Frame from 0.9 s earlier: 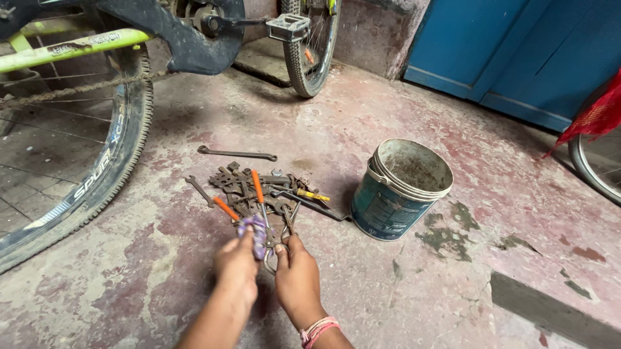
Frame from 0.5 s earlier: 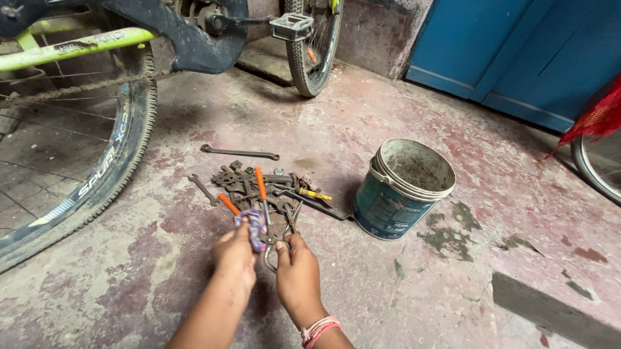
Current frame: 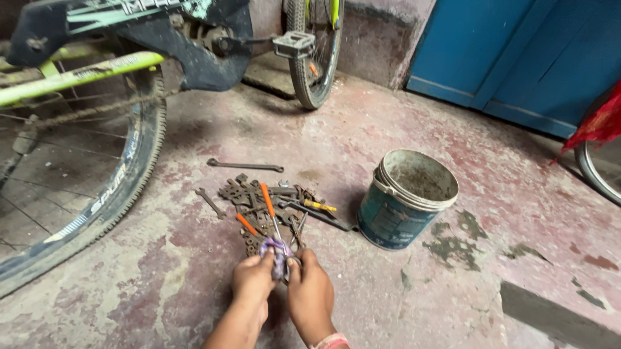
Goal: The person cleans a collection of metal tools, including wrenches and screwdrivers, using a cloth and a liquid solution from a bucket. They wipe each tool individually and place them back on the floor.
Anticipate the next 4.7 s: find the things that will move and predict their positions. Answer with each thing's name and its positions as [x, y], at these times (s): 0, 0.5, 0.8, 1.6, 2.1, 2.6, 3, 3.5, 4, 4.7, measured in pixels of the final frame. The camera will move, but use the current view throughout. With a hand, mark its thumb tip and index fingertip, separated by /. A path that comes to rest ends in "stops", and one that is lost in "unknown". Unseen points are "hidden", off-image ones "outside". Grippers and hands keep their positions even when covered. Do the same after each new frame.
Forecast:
purple patterned cloth: [277, 256] [267, 246] [250, 247] [269, 243] [268, 242] [279, 244] [294, 247] [295, 251] [285, 239] [274, 268]
metal tongs with orange handles: [279, 250] [271, 259] [264, 267] [281, 254] [279, 254] [287, 250] [298, 244] [297, 253] [306, 265] [290, 266]
left hand: [270, 250]/[278, 255] [261, 239]/[269, 239] [249, 243]/[256, 233] [261, 237]/[268, 236] [261, 235]/[270, 234] [275, 239]/[284, 245] [292, 250]/[295, 252] [281, 260]/[286, 251] [272, 247]/[281, 242] [273, 266]/[276, 274]
right hand: [291, 261]/[295, 261] [281, 278]/[287, 275] [290, 263]/[287, 268] [280, 265]/[280, 268] [281, 262]/[280, 265] [288, 261]/[287, 263] [299, 257]/[295, 255] [293, 273]/[307, 234] [306, 276]/[322, 267] [290, 279]/[307, 263]

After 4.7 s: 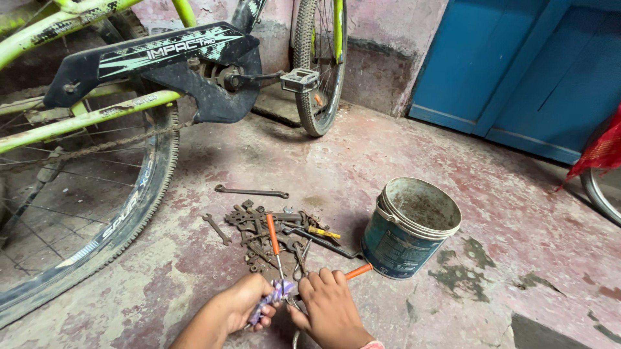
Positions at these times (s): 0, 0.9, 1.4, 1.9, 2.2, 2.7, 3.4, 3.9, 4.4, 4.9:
purple patterned cloth: [274, 297] [285, 294] [278, 277] [259, 270] [286, 276] [250, 249] [255, 254] [244, 245] [237, 243] [229, 227]
metal tongs with orange handles: [289, 296] [294, 291] [291, 285] [312, 279] [302, 281] [297, 262] [271, 272] [255, 275] [254, 275] [254, 267]
left hand: [273, 295]/[276, 304] [274, 297]/[280, 283] [272, 277]/[276, 284] [257, 270]/[263, 273] [276, 279]/[272, 275] [240, 247]/[241, 249] [253, 250]/[257, 252] [240, 252]/[239, 246] [223, 248]/[231, 243] [219, 232]/[230, 227]
right hand: [289, 309]/[306, 293] [294, 304]/[306, 291] [291, 296]/[305, 287] [310, 287]/[322, 286] [298, 289]/[310, 286] [292, 262]/[302, 273] [267, 275]/[280, 290] [253, 273]/[253, 297] [248, 274]/[254, 298] [252, 269]/[256, 289]

